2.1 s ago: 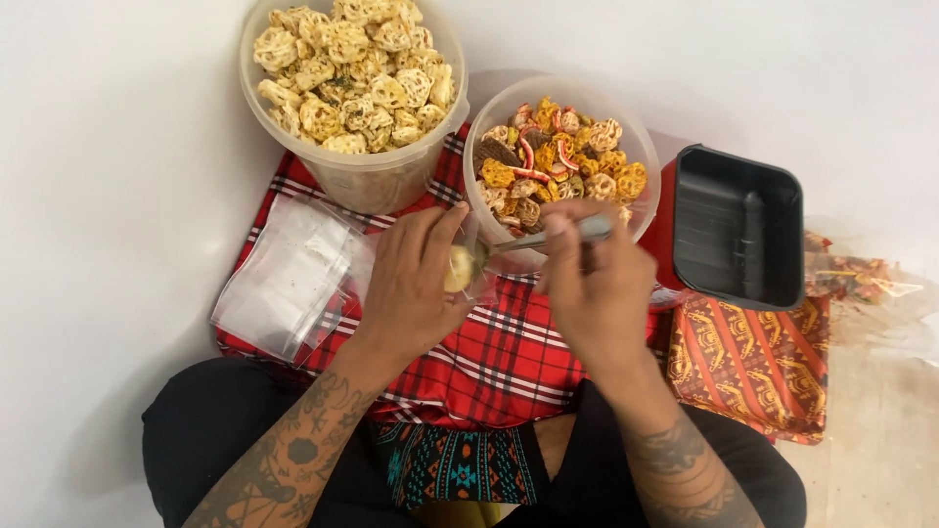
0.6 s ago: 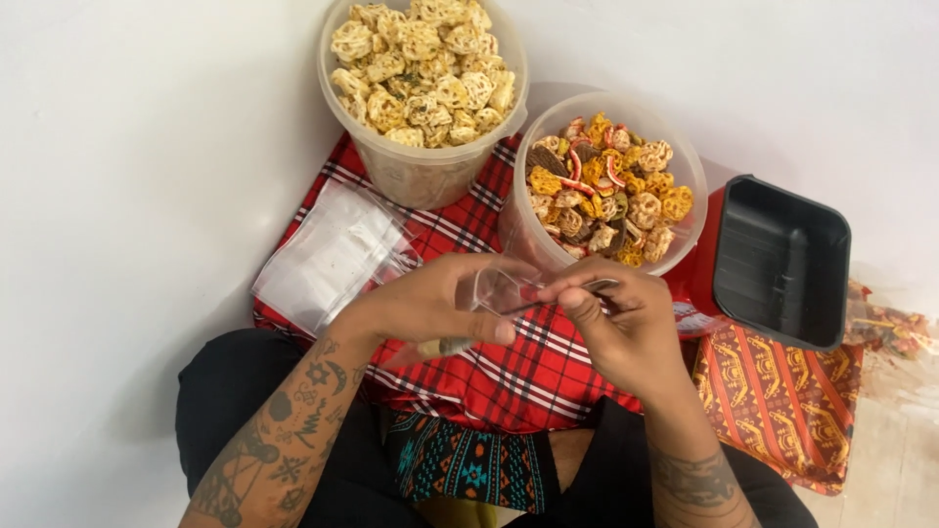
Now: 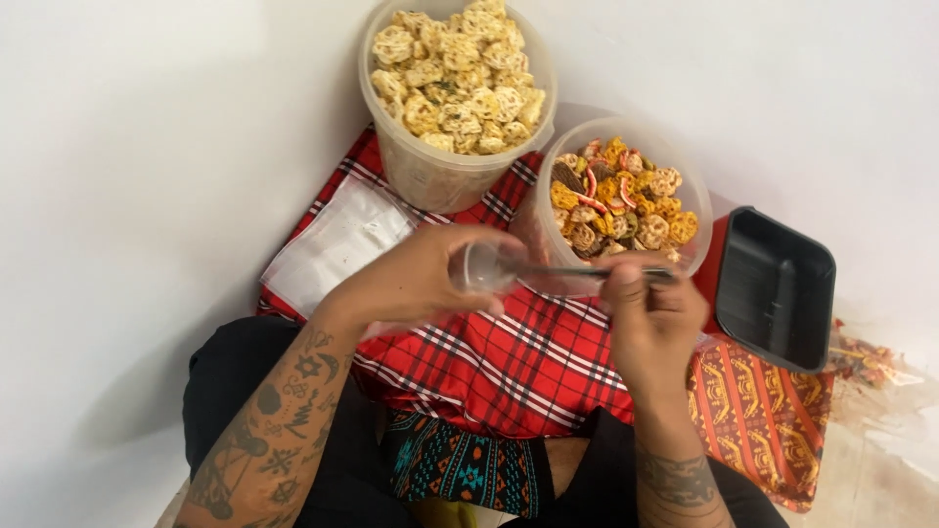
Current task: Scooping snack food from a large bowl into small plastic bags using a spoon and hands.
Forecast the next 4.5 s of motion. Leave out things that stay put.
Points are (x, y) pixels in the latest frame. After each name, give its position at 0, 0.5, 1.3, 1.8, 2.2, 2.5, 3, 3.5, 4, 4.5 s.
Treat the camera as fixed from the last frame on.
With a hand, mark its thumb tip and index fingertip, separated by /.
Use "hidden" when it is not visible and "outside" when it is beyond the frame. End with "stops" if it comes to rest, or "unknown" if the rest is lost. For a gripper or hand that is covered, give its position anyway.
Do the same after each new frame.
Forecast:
metal spoon: (565, 273) (541, 140) (587, 153) (576, 263) (533, 290) (540, 292) (561, 301) (528, 315) (516, 323) (517, 288)
small clear zip bag: (469, 282) (381, 189) (427, 206) (507, 274) (506, 288) (466, 321) (471, 317) (477, 314) (479, 311) (479, 279)
left hand: (509, 327)/(522, 253) (431, 204)/(402, 151) (452, 232)/(431, 169) (536, 312)/(527, 237) (540, 331)/(534, 262) (474, 268)/(521, 286) (497, 273)/(521, 285) (492, 291)/(527, 288) (488, 289)/(517, 294) (506, 316)/(513, 255)
right hand: (622, 261)/(599, 270) (589, 131)/(580, 124) (650, 138)/(641, 127) (617, 244)/(604, 234) (545, 282)/(544, 273) (563, 290)/(556, 283) (585, 300)/(574, 293) (546, 317)/(543, 312) (528, 326)/(524, 324) (557, 303)/(533, 291)

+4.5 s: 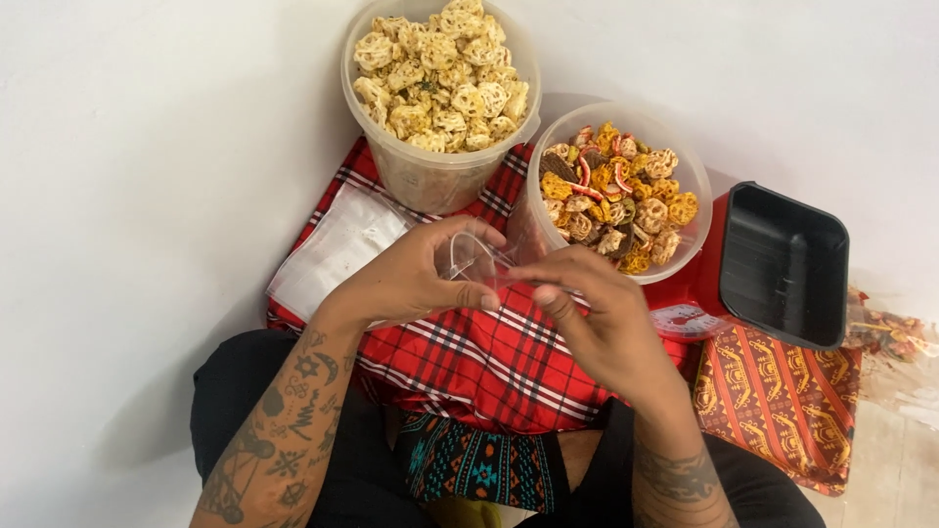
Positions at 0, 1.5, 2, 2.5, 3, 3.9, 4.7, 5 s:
metal spoon: (499, 274) (548, 132) (528, 124) (534, 125) (536, 124) (513, 178) (488, 201) (486, 202)
small clear zip bag: (464, 268) (399, 191) (403, 190) (410, 193) (411, 195) (432, 211) (404, 262) (405, 261)
left hand: (490, 304)/(498, 242) (447, 203)/(410, 159) (445, 201)/(406, 159) (450, 211)/(411, 163) (450, 214)/(413, 167) (472, 257)/(445, 183) (418, 220)/(473, 204) (426, 218)/(472, 203)
right hand: (539, 288)/(516, 277) (605, 125)/(577, 125) (583, 99)/(557, 110) (597, 91)/(564, 105) (601, 92)/(570, 104) (573, 143)/(543, 156) (527, 196)/(520, 199) (522, 197)/(514, 200)

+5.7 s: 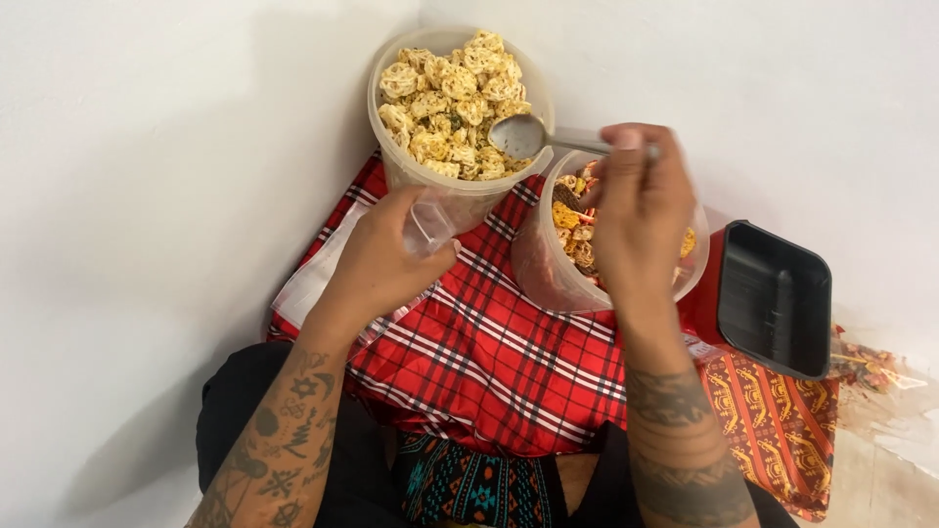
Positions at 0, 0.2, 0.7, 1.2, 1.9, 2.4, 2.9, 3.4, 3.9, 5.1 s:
metal spoon: (572, 142) (542, 148) (556, 151) (554, 133) (535, 117) (537, 132) (554, 133) (602, 175) (534, 270) (510, 304)
small clear zip bag: (427, 230) (434, 233) (434, 232) (434, 234) (437, 232) (437, 230) (433, 230) (448, 239) (477, 262) (457, 314)
left hand: (464, 251)/(441, 202) (458, 258)/(436, 202) (457, 254)/(429, 200) (455, 256)/(430, 203) (457, 255)/(432, 200) (458, 256)/(433, 199) (456, 251)/(429, 197) (473, 267)/(449, 200) (510, 300)/(496, 224) (485, 300)/(512, 298)
right hand: (638, 135)/(606, 132) (579, 138)/(561, 138) (605, 141)/(577, 144) (599, 135)/(578, 128) (574, 132)/(562, 121) (584, 136)/(565, 127) (605, 141)/(583, 132) (677, 186)/(652, 173) (581, 271)/(553, 263) (548, 305)/(522, 300)

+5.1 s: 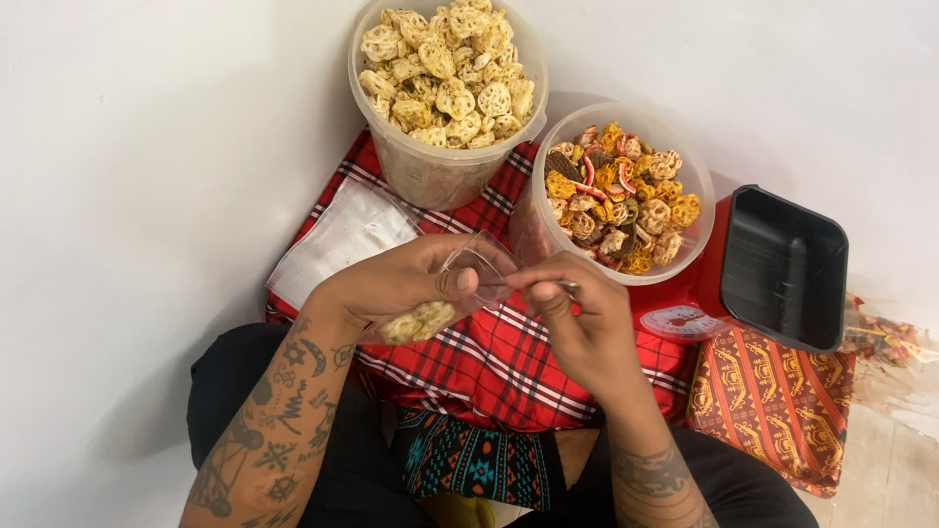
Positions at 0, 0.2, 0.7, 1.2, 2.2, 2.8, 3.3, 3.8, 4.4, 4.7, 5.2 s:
metal spoon: (499, 286) (536, 266) (609, 177) (478, 153) hidden hidden hidden hidden hidden hidden hidden
small clear zip bag: (443, 298) (441, 295) (421, 266) (384, 248) (649, 323) (861, 259) (861, 259) (861, 259) (861, 259) (856, 259) (856, 218)
left hand: (471, 283)/(504, 279) (476, 277)/(505, 269) (460, 228)/(473, 211) (415, 189)/(425, 169) (655, 251)/(664, 253) (743, 248)/(765, 202) (743, 250)/(740, 200) (784, 255)/(753, 199) (789, 237)/(740, 207) (802, 248)/(746, 214) (805, 256)/(734, 178)
right hand: (539, 286)/(514, 281) (599, 271)/(560, 263) (693, 244)/(657, 220) (493, 175)/(477, 162) (673, 307)/(649, 300) (860, 273)/(905, 250) (844, 267)/(885, 249) (824, 268)/(872, 249) (769, 279)/(776, 262) (752, 282)/(772, 262) (829, 267)/(857, 249)

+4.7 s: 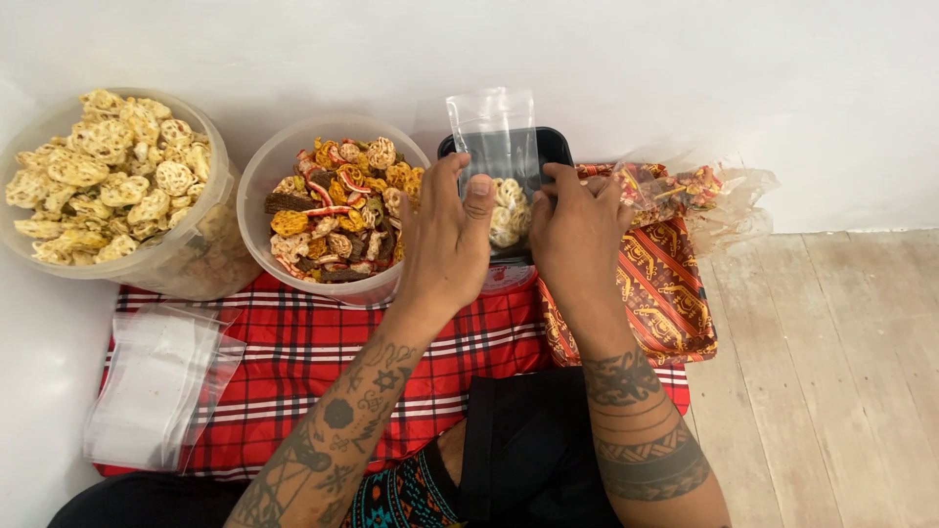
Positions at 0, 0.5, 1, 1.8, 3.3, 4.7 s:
metal spoon: hidden hidden hidden (127, 227) (168, 180) (28, 299)
small clear zip bag: (499, 169) (469, 133) (272, 210) outside outside outside
left hand: (477, 175)/(467, 153) (497, 176)/(424, 131) (397, 243)/(323, 161) outside (52, 316)/(62, 308) (40, 360)/(127, 322)
right hand: (540, 201)/(546, 174) (526, 174)/(530, 147) (383, 308)/(400, 261) (227, 318)/(218, 264) (171, 145)/(171, 137) (10, 291)/(42, 273)

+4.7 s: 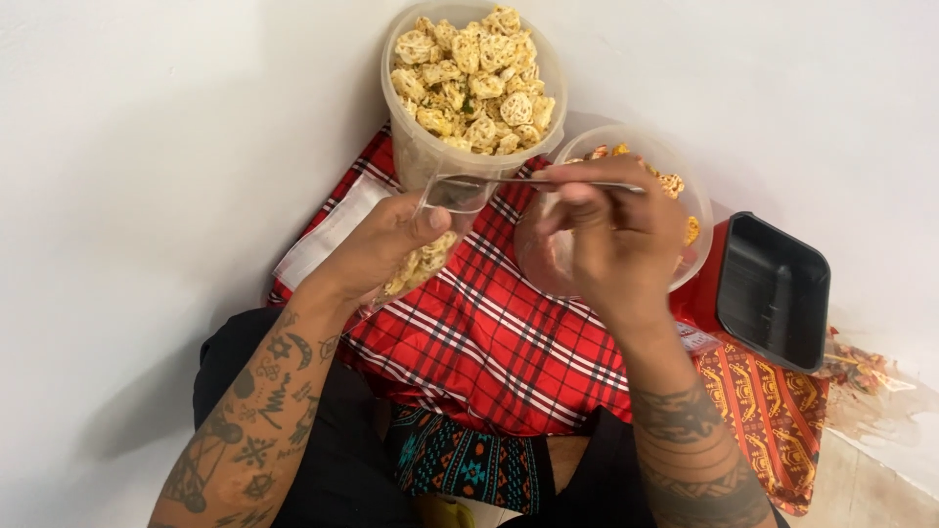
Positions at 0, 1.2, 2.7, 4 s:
metal spoon: (528, 180) (520, 195) (502, 217) (567, 200)
small clear zip bag: (434, 238) (440, 248) (453, 246) (499, 205)
left hand: (446, 214)/(473, 216) (449, 209)/(475, 234) (435, 189)/(456, 226) (476, 247)/(456, 162)
right hand: (571, 179)/(551, 169) (548, 177)/(535, 181) (526, 203)/(514, 208) (625, 167)/(600, 178)

